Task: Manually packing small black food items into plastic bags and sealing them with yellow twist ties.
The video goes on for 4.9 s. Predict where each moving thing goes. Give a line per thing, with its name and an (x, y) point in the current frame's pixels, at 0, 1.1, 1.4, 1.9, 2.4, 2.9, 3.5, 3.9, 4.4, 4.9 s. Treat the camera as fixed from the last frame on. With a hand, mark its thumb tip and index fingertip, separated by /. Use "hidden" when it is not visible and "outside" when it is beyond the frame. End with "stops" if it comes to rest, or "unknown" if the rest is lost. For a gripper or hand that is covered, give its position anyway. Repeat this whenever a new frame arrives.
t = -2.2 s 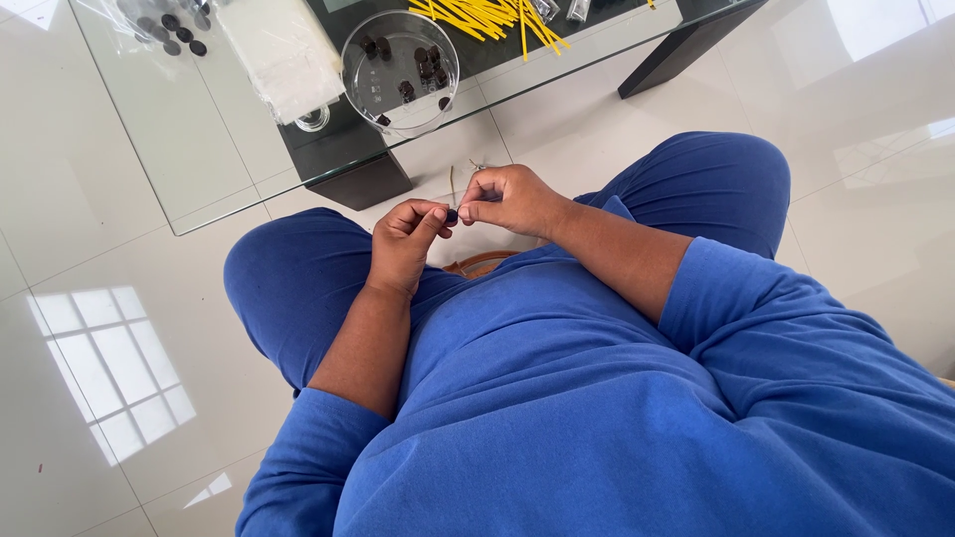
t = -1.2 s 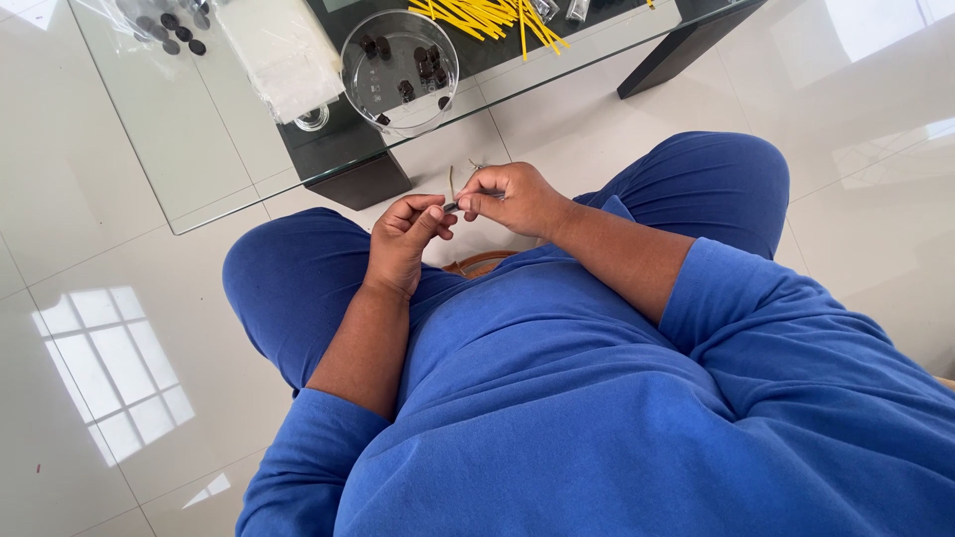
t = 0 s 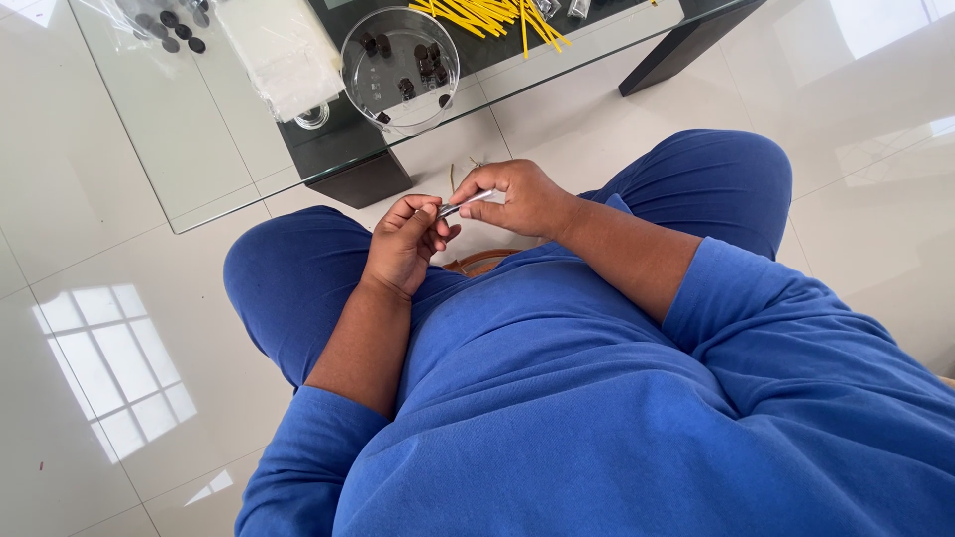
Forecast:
clear plastic bag of black pieces: (455, 207) (453, 232) (449, 258) (461, 209) (468, 225) (465, 216) (463, 201) (455, 196) (423, 185) (429, 191)
yellow twist tie: hidden hidden hidden hidden hidden hidden outside outside (415, 201) (412, 201)
left hand: (434, 204)/(437, 199) (455, 214)/(456, 217) (463, 250)/(456, 250) (460, 207)/(471, 205) (466, 230)/(474, 229) (462, 213)/(471, 220) (461, 206)/(472, 209) (453, 197)/(464, 201) (420, 190)/(425, 184) (422, 193)/(424, 200)
right hand: (458, 210)/(454, 198) (456, 220)/(458, 211) (455, 259)/(445, 241) (460, 212)/(464, 201) (480, 226)/(468, 211) (476, 4)/(484, 2) outside outside (437, 197)/(437, 194) (427, 208)/(429, 198)

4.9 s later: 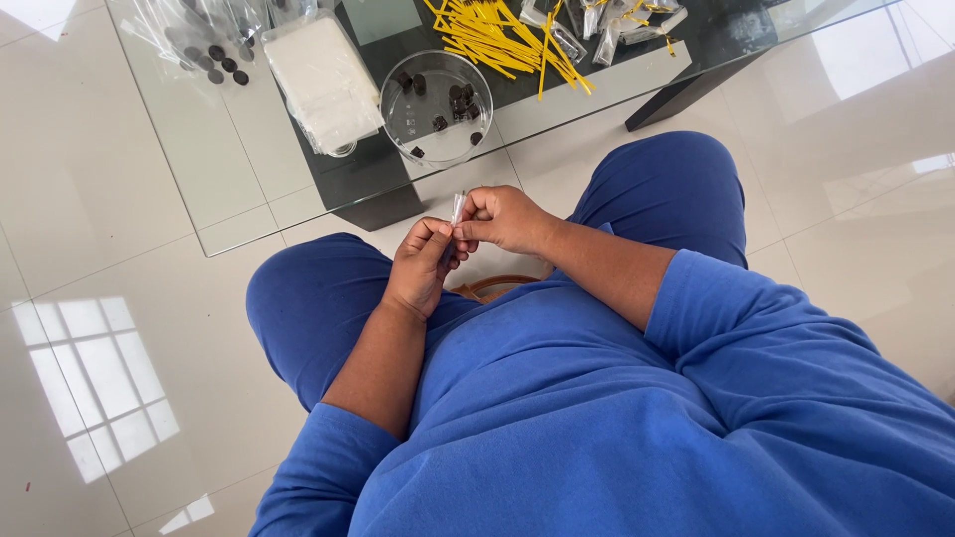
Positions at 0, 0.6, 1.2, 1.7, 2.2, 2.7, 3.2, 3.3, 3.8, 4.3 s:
clear plastic bag of black pieces: (455, 221) (452, 234) (471, 260) (474, 248) (471, 237) (460, 237) (461, 234) (455, 245) (478, 246) (459, 244)
yellow twist tie: (438, 230) (436, 231) (463, 268) (463, 253) (463, 239) (473, 248) (477, 240) (476, 241) (472, 245) (467, 250)
left hand: (448, 222)/(450, 229) (444, 230)/(451, 229) (468, 255)/(472, 244) (464, 243)/(446, 200) (444, 225)/(446, 234) (481, 250)/(474, 247) (468, 245)/(464, 239) (464, 252)/(472, 229) (453, 235)/(464, 221) (405, 224)/(473, 229)
right hand: (453, 237)/(456, 228) (462, 234)/(461, 232) (471, 266)/(439, 237) (474, 248)/(473, 249) (483, 227)/(489, 229) (475, 244)/(486, 242) (476, 238)/(488, 243) (475, 245)/(482, 245) (477, 237)/(485, 236) (471, 246)/(476, 244)

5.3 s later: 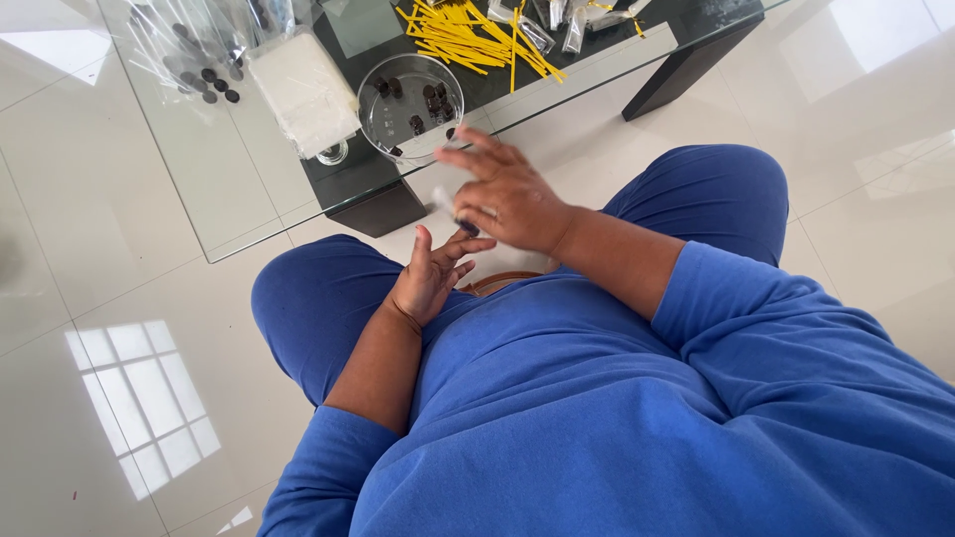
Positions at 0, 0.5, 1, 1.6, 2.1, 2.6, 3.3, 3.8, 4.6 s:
clear plastic bag of black pieces: (458, 216) (471, 231) (438, 235) (460, 212) (549, 28) hidden hidden hidden hidden
left hand: (413, 225)/(493, 236) (407, 225)/(487, 242) (365, 230)/(449, 219) (426, 224)/(480, 230) (468, 236)/(483, 236) (475, 238)/(484, 233) (487, 236)/(495, 230) (489, 235)/(497, 230) (491, 229)/(501, 224)
right hand: (455, 214)/(460, 213) (462, 211)/(471, 211) (448, 240)/(458, 236) (457, 202)/(461, 203) (551, 12)/(547, 15) outside (515, 107)/(508, 85) (514, 47)/(489, 13) outside

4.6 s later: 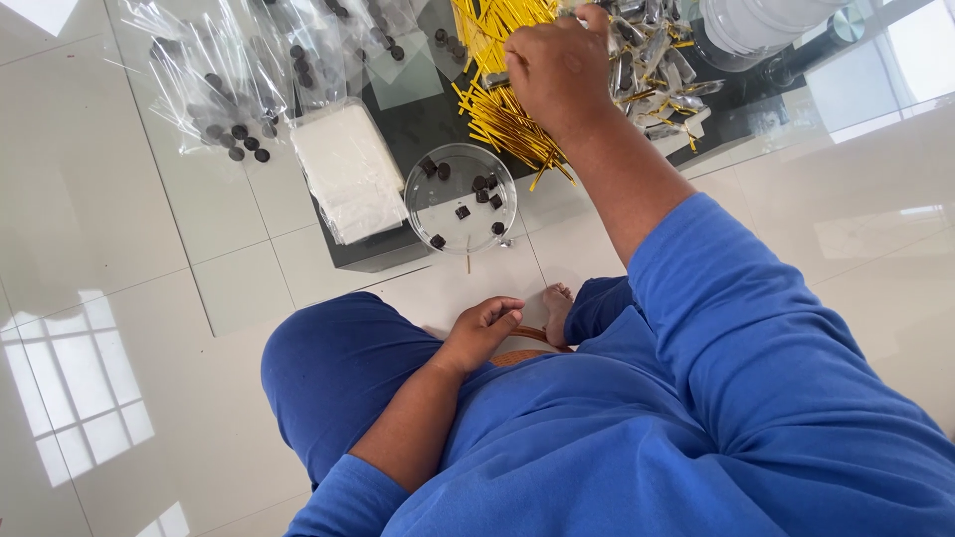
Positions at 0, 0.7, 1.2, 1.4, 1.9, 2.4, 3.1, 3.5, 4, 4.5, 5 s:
clear plastic bag of black pieces: hidden hidden (408, 29) (437, 29) (510, 214) (498, 309) (518, 341) (516, 349) (523, 327) (544, 324) (531, 317)
left hand: (518, 315)/(525, 306) (513, 306)/(519, 299) (509, 304)/(515, 298) (510, 303)/(516, 297) (516, 323)/(517, 298) (490, 317)/(491, 318) (512, 339)/(512, 339) (510, 338)/(510, 339) (515, 332)/(515, 327) (534, 326)/(531, 318) (540, 336)/(531, 328)
right hand: (511, 50)/(513, 55) (414, 49)/(425, 32) (430, 24)/(433, 29) (464, 29)/(471, 22) (549, 211)/(544, 180) (523, 314)/(508, 289) (523, 340)/(522, 329) (519, 348)/(515, 332) (532, 334)/(529, 323) (557, 322)/(552, 311) (538, 334)/(537, 321)

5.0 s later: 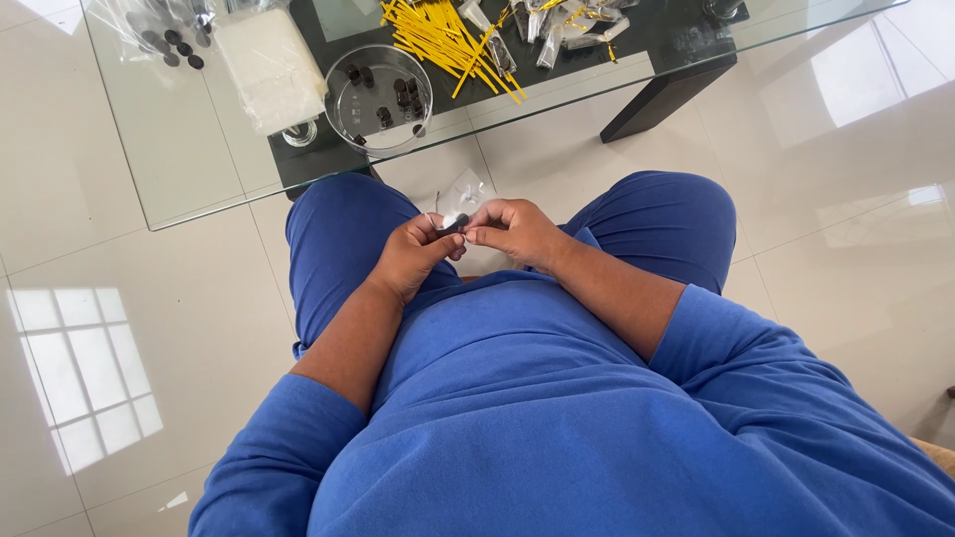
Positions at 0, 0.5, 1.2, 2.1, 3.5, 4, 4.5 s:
clear plastic bag of black pieces: (458, 221) (452, 220) (455, 231) (443, 226) (438, 236) stops
left hand: (466, 238)/(459, 231) (460, 234)/(456, 230) (465, 245)/(460, 231) (432, 226)/(440, 207) (438, 239)/(436, 221) stops
right hand: (464, 236)/(465, 226) (466, 228)/(463, 214) (466, 238)/(461, 213) (462, 221)/(455, 207) (447, 248)/(445, 226) (449, 242)/(455, 245) (448, 239)/(449, 234)

